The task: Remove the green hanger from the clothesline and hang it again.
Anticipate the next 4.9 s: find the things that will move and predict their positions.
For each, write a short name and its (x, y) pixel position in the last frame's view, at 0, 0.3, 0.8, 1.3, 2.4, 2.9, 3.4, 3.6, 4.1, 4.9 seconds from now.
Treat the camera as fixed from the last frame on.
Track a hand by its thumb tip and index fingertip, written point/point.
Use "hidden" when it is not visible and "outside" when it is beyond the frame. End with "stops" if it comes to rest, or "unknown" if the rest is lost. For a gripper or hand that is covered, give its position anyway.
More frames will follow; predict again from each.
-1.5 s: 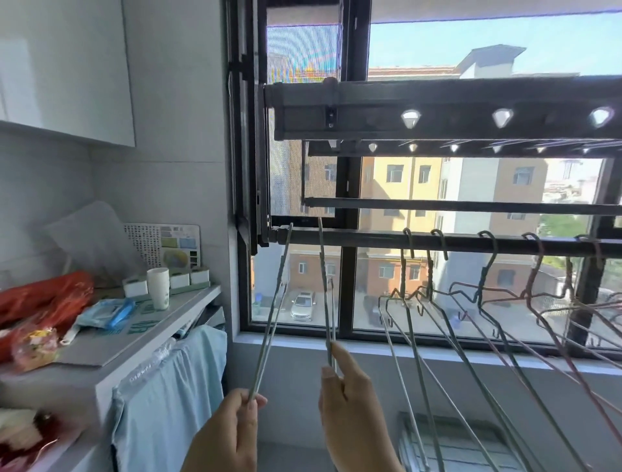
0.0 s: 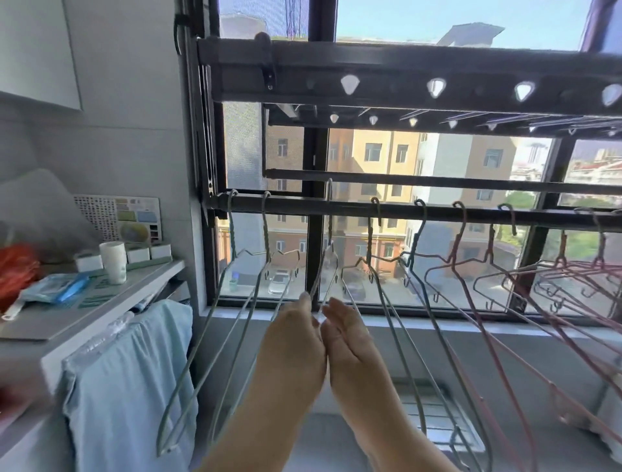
green wire hanger: (328, 292) (313, 290) (308, 295) (306, 390) outside outside (285, 357) (295, 350) stops
green wire hanger: (389, 336) (389, 336) (389, 336) (389, 336) (389, 336) (389, 336) (389, 336) (389, 336) (389, 336) (372, 330)
left hand: (307, 304)/(309, 281) (292, 302)/(298, 285) (290, 298)/(300, 289) (258, 414)/(275, 388) outside/(229, 456) outside outside (296, 440)/(308, 426) (311, 426)/(281, 375) (410, 417)/(398, 400)
right hand: (324, 321)/(323, 292) (324, 335)/(324, 309) (320, 360)/(317, 338) (338, 394)/(342, 372) (372, 469)/outside (331, 458)/(310, 444) (285, 315)/(271, 289) (296, 306)/(284, 285) (353, 321)/(366, 274) (381, 333)/(373, 313)

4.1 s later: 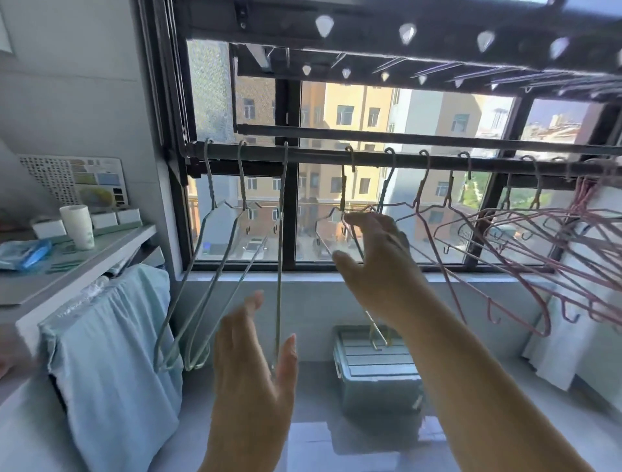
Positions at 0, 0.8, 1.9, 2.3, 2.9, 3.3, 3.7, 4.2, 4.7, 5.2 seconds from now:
green wire hanger: (348, 255) (346, 262) (334, 339) (293, 379) (286, 423) (333, 342) (346, 287) (332, 273) (329, 281) (329, 281)
green wire hanger: (394, 234) (394, 234) (394, 234) (394, 234) (394, 234) (394, 234) (394, 234) (394, 234) (394, 234) (396, 272)
left hand: (299, 330)/(272, 293) (378, 322)/(369, 311) (330, 342)/(279, 295) (292, 356)/(295, 350) (301, 356)/(315, 335) (338, 252)/(346, 246) (351, 251)/(331, 242) (359, 302)/(350, 300) (355, 306)/(333, 276) (417, 320)/(395, 286)
right hand: (331, 250)/(342, 210) (355, 264)/(348, 250) (392, 333)/(375, 344) (399, 388)/(375, 384) (331, 397)/(326, 378) (338, 350)/(331, 308) (344, 260)/(335, 253) (335, 237)/(329, 222) (409, 262)/(413, 234) (378, 278)/(377, 253)

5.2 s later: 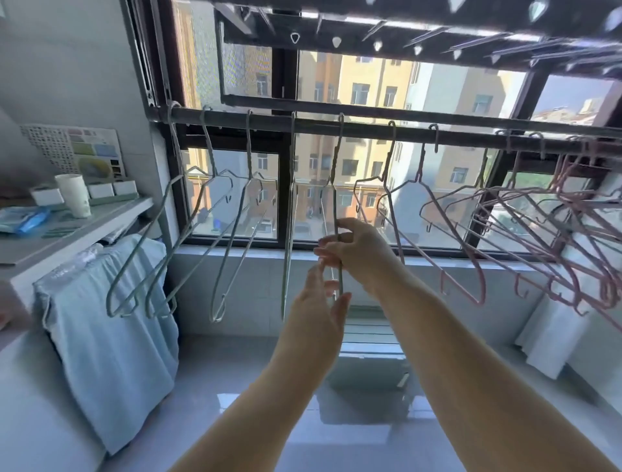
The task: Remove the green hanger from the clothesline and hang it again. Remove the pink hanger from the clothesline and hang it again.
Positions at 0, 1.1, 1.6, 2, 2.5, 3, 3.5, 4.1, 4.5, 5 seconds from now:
green wire hanger: (332, 238) (312, 252) stops
pink wire hanger: (384, 219) (389, 247) (365, 246) (346, 249) (351, 250) stops
pink wire hanger: (435, 241) (435, 241) (435, 241) (435, 241) (433, 230) (419, 207) (391, 292) (400, 310) (406, 298) (447, 260)
left hand: (350, 286)/(335, 254) (411, 294)/(382, 259) (379, 299)/(378, 293) (363, 308)/(350, 274) (469, 290)/(458, 243) (415, 273)/(395, 236) (361, 295)/(336, 265) (359, 311)/(372, 321) (389, 295)/(403, 296) (427, 246)/(447, 234)
right hand: (325, 247)/(332, 224) (385, 263)/(393, 236) (363, 247)/(361, 227) (348, 248)/(350, 227) (451, 241)/(444, 229) (429, 208)/(424, 202) (453, 289)/(435, 281) (454, 277)/(440, 269) (408, 303)/(397, 288) (427, 305)/(424, 270)

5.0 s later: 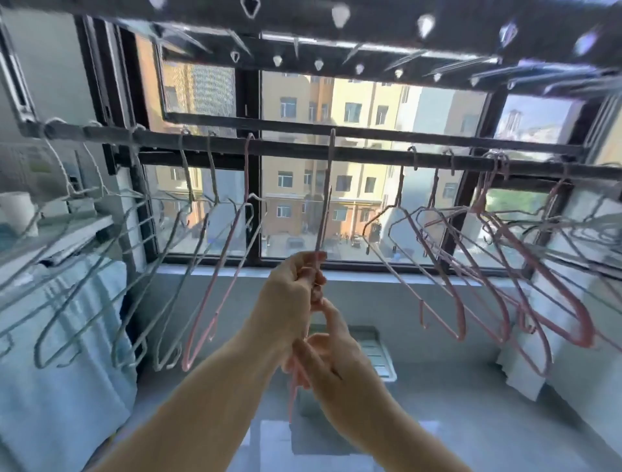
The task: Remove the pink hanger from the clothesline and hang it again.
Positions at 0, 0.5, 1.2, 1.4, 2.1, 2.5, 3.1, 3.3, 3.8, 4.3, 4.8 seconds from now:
pink wire hanger: (313, 287) (305, 263) (315, 278) stops
pink wire hanger: (418, 271) (418, 271) (418, 271) (405, 261) (365, 244) (365, 252) (355, 343) (348, 356) (327, 356) (366, 335) (387, 273)
left hand: (311, 269)/(330, 256) (309, 223)/(320, 224) (399, 274)/(388, 227) (416, 286)/(400, 270) (406, 301)/(400, 286) (394, 312)/(378, 273) (321, 343)/(297, 304) (298, 357)/(301, 351) (312, 373)/(318, 390) (366, 342)/(389, 337) (436, 373)/(442, 322)
right hand: (286, 338)/(301, 296) (299, 283)/(294, 254) (414, 280)/(429, 231) (408, 265)/(404, 256) (379, 235)/(371, 224) (375, 242)/(361, 248) (412, 329)/(433, 348) (423, 345)/(451, 363) (364, 344)/(365, 324) (360, 323)/(356, 310) (390, 231)/(381, 222)

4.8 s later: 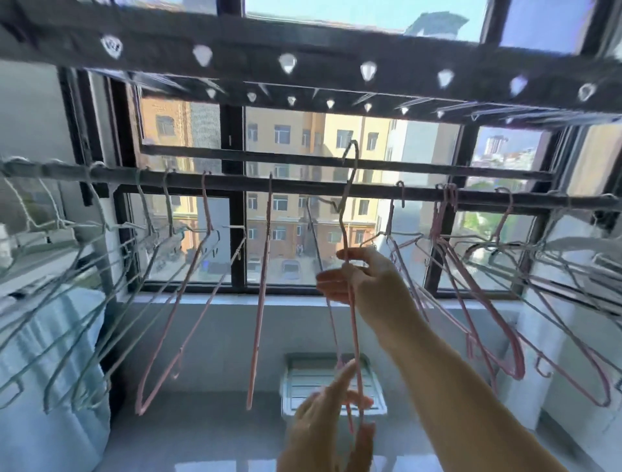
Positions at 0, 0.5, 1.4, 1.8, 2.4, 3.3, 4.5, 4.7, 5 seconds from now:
pink wire hanger: (342, 307) (326, 310) stops
pink wire hanger: (403, 277) (403, 277) (401, 297) (417, 295) (400, 287) (356, 405) (395, 414) (410, 387) (452, 326)
left hand: (380, 418)/(383, 363) (355, 390)/(351, 351) (437, 373)/(420, 322) (444, 348)/(452, 347) (405, 363)/(385, 311) (296, 411)/(273, 363) (375, 407)/(386, 385) (390, 382)/(403, 360) (419, 320)/(431, 303)
right hand: (341, 264)/(331, 256) (325, 262)/(318, 256) (406, 302)/(406, 292) (417, 287)/(397, 285) (382, 260)/(370, 260) (445, 403)/(420, 391) (379, 468)/(359, 442) (393, 463)/(378, 422) (431, 418)/(406, 358)

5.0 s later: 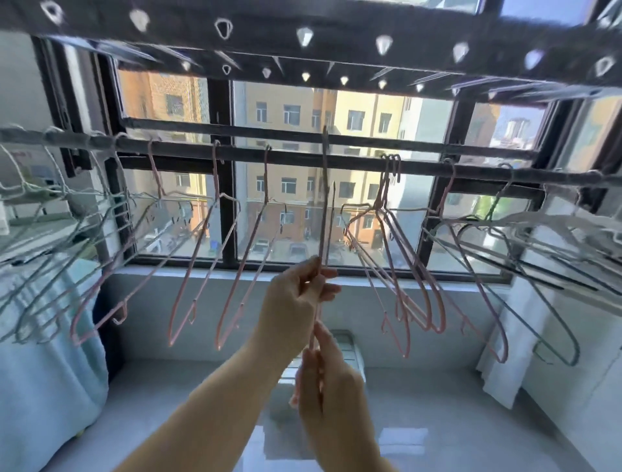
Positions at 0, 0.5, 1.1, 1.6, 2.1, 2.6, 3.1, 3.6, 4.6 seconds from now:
pink wire hanger: (322, 272) (302, 266) (298, 276) stops
pink wire hanger: (381, 277) (381, 277) (381, 277) (387, 266) (367, 257) (338, 263) (322, 278) stops
pink wire hanger: (394, 265) (394, 265) (394, 265) (394, 265) (394, 265) (394, 265) (394, 265) (396, 260) (368, 251)
left hand: (323, 275)/(335, 261) (305, 252)/(313, 242) (389, 295)/(382, 271) (401, 338)/(411, 319) (360, 321)/(376, 300) (341, 336)/(364, 317) (337, 360)/(341, 335) (420, 340)/(409, 300) (384, 276)/(378, 255)
right hand: (307, 355)/(304, 308) (297, 292)/(288, 279) (390, 290)/(389, 254) (390, 302)/(396, 259) (361, 268)/(357, 238) (330, 295)/(330, 254) (312, 283)/(327, 254) (415, 280)/(417, 258) (366, 229)/(363, 237)

